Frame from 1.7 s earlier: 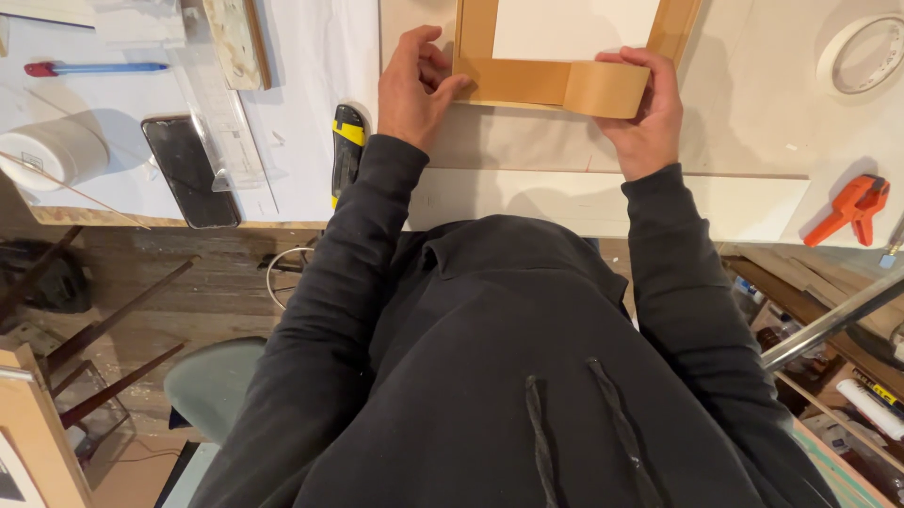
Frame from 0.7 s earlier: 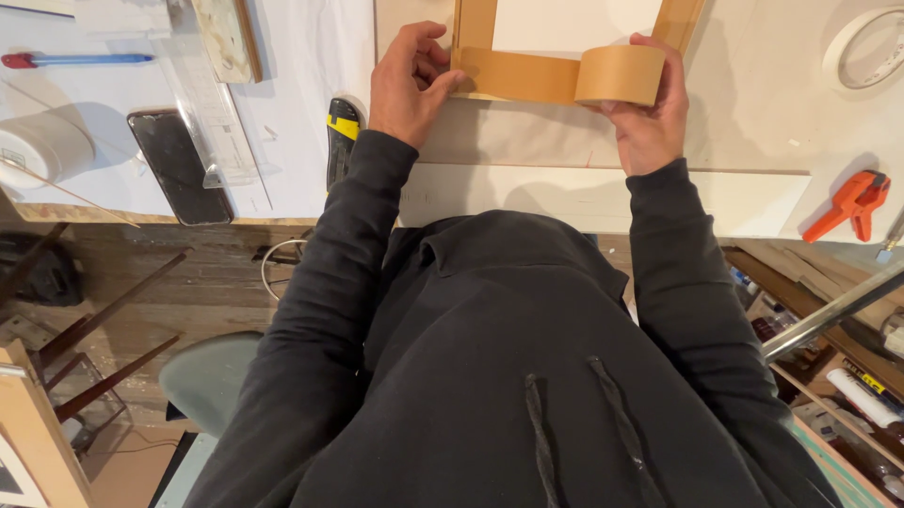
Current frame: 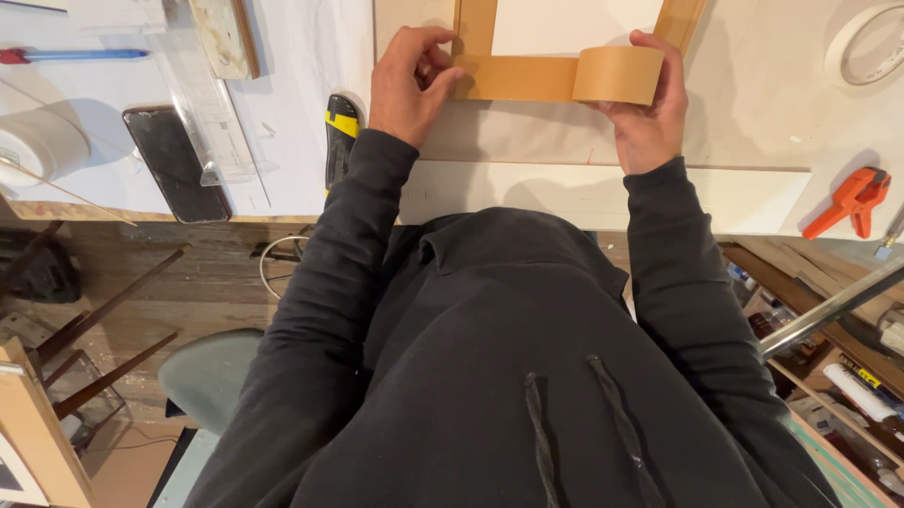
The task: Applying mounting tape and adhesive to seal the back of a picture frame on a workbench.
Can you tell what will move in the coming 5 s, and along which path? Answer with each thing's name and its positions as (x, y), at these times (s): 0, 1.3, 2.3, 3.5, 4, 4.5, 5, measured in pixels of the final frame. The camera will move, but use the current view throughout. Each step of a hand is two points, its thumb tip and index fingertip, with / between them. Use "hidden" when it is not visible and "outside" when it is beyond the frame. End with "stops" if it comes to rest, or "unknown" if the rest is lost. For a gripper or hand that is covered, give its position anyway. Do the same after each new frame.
roll of brown paper tape: (619, 75) (615, 86) (619, 85) (737, 108) (734, 107) (733, 104) (713, 98)
strip of brown paper tape: (516, 78) (517, 75) (522, 76) (580, 86) stops
left hand: (460, 71)/(448, 37) (460, 69)/(432, 16) (459, 90)/(457, 63) stops
right hand: (603, 103)/(635, 41) (594, 105)/(632, 56) (595, 105)/(637, 51) (725, 125)/(760, 87) (723, 124)/(761, 87) (722, 121)/(760, 87) (717, 115)/(754, 80)

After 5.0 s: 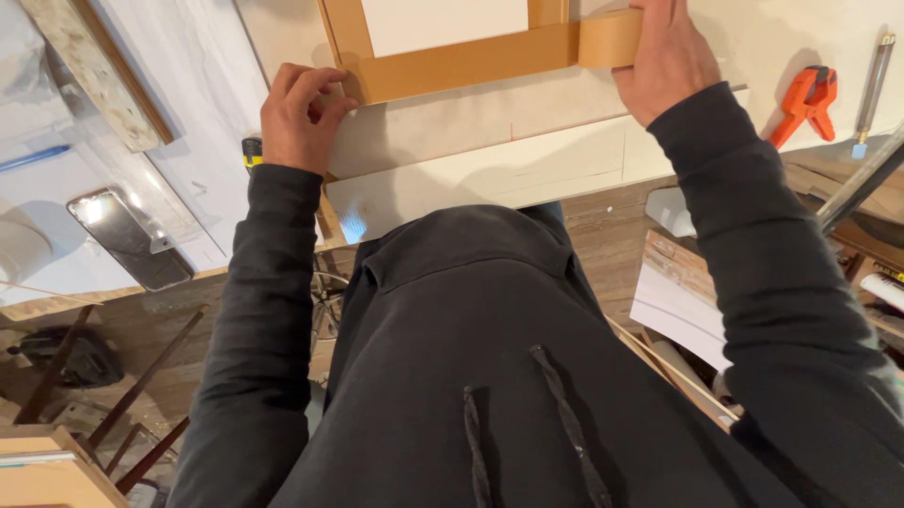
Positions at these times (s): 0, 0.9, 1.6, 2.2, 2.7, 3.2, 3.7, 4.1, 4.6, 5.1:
roll of brown paper tape: (610, 38) (632, 34) (660, 37) outside outside stops
strip of brown paper tape: (462, 65) (459, 61) (507, 130) (608, 143) (660, 128) (649, 116) (620, 127) (642, 114) (648, 120) (597, 150)
left hand: (350, 105)/(340, 79) (347, 102)/(341, 76) (468, 104)/(466, 71) (645, 103)/(670, 70) (699, 63)/(704, 37) (686, 54)/(679, 48) (668, 48)/(659, 45) (656, 50)/(667, 42) (588, 3)/outside (616, 106)/(619, 93)
right hand: (621, 54)/(642, 8) (628, 58)/(651, 8) (659, 50)/outside outside/(672, 25) (709, 81)/(743, 44) (717, 59)/(730, 58) (736, 76)/(742, 72) (700, 66)/(706, 62) (705, 81)/(717, 74) outside

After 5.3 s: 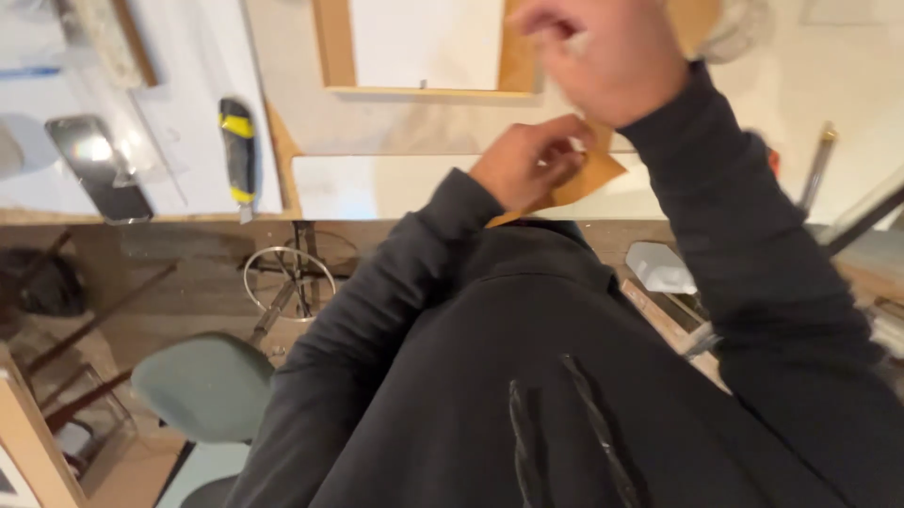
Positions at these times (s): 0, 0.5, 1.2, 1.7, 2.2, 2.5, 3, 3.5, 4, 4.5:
strip of brown paper tape: (576, 183) (627, 186) (534, 215) (535, 205) (555, 207) (564, 199) (566, 196) (563, 195) (565, 192) (547, 204)
yellow and black utility knife: (237, 152) (276, 178) (705, 201) (648, 234) (670, 204) (692, 203) (697, 210) (694, 209) (809, 208) (784, 110)
left hand: (575, 163)/(587, 143) (539, 173)/(537, 150) (561, 188)/(587, 169) (565, 161)/(584, 146) (592, 153)/(603, 137) (622, 162)/(630, 156) (623, 168)/(623, 162) (624, 176)/(623, 167) (611, 183)/(614, 172) (583, 182)/(584, 120)
right hand: (554, 30)/(531, 28) (276, 188)/(256, 177) (744, 190)/(727, 161) (640, 218)/(643, 204) (662, 215)/(656, 215) (684, 214)/(678, 215) (692, 220)/(684, 220) (692, 222)/(684, 220) (831, 205)/(792, 182) (765, 135)/(809, 104)

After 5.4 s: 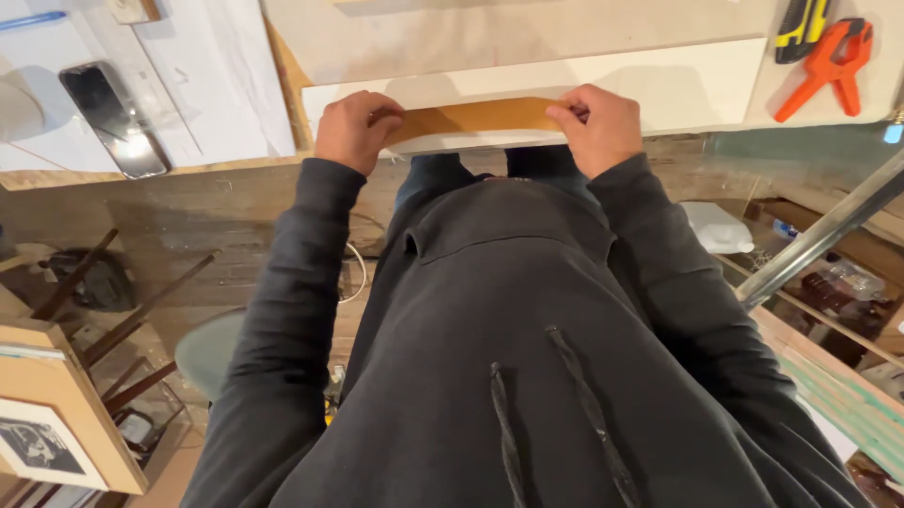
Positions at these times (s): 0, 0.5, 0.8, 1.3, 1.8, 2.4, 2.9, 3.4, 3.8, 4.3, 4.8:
strip of brown paper tape: (473, 117) (451, 114) (441, 123) (450, 125) (450, 135) (431, 102) (420, 127) (446, 165) (436, 160) (455, 154) (477, 121)
left hand: (396, 122)/(394, 113) (374, 116)/(352, 93) (327, 107)/(309, 98) (390, 143)/(395, 139) (416, 93)/(403, 98) (340, 46)/(334, 54) (355, 119)/(327, 49) (408, 163)/(416, 169) (346, 155)/(362, 159) (340, 154)/(362, 147) (354, 129)/(355, 125)
right hand: (551, 110)/(561, 105) (549, 100)/(580, 90) (611, 93)/(630, 84) (505, 131)/(493, 116) (441, 101)/(442, 84) (473, 123)/(470, 122) (478, 138)/(469, 130) (450, 159)/(448, 153) (499, 160)/(500, 153) (541, 149)/(539, 139) (565, 121)/(570, 116)

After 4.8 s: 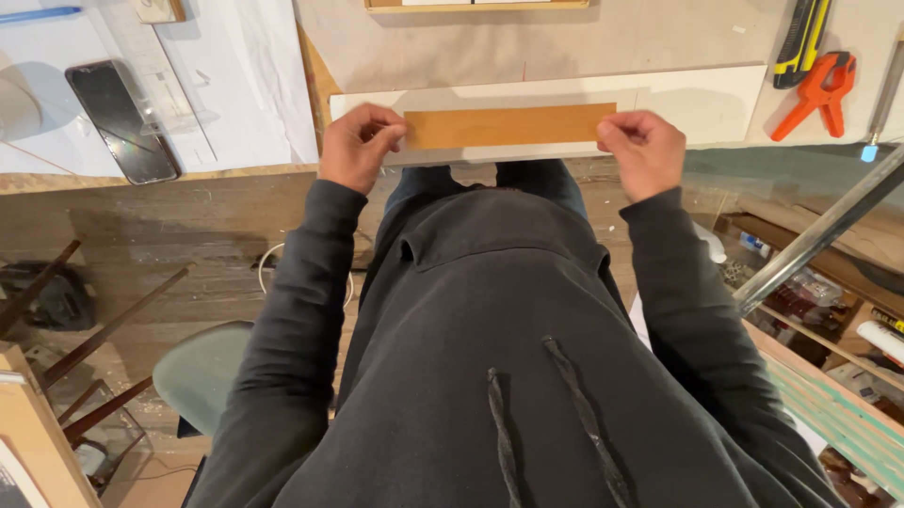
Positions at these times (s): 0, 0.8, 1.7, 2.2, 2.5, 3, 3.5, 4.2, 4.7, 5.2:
strip of brown paper tape: (510, 126) (505, 120) (514, 122) (546, 106) stops
black foam brush with wooden handle: hidden hidden hidden hidden hidden (577, 111) (700, 130) (703, 111) (705, 112) (716, 124)
left hand: (399, 127)/(399, 123) (406, 123)/(397, 118) (417, 132)/(411, 131) (390, 132)/(379, 148) (386, 114)/(370, 140) (438, 142)/(451, 120) (434, 147)/(458, 121) stops
right hand: (605, 127)/(608, 122) (593, 118)/(614, 114) outside unknown

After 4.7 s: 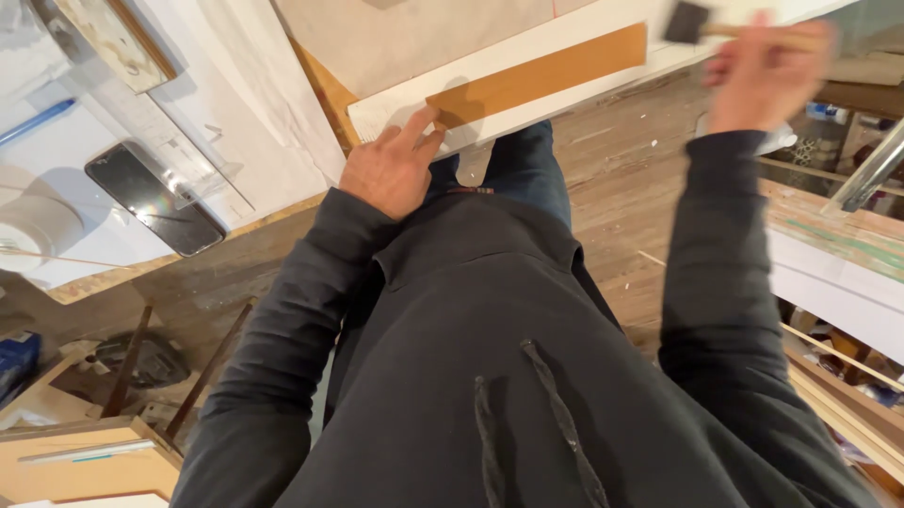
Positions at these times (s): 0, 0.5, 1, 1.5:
black foam brush with wooden handle: (725, 30) (743, 38) (727, 37) (753, 60)
right hand: (755, 11)/(757, 35) (758, 32)/(744, 54) (740, 31)/(724, 58) (781, 47)/(775, 66)

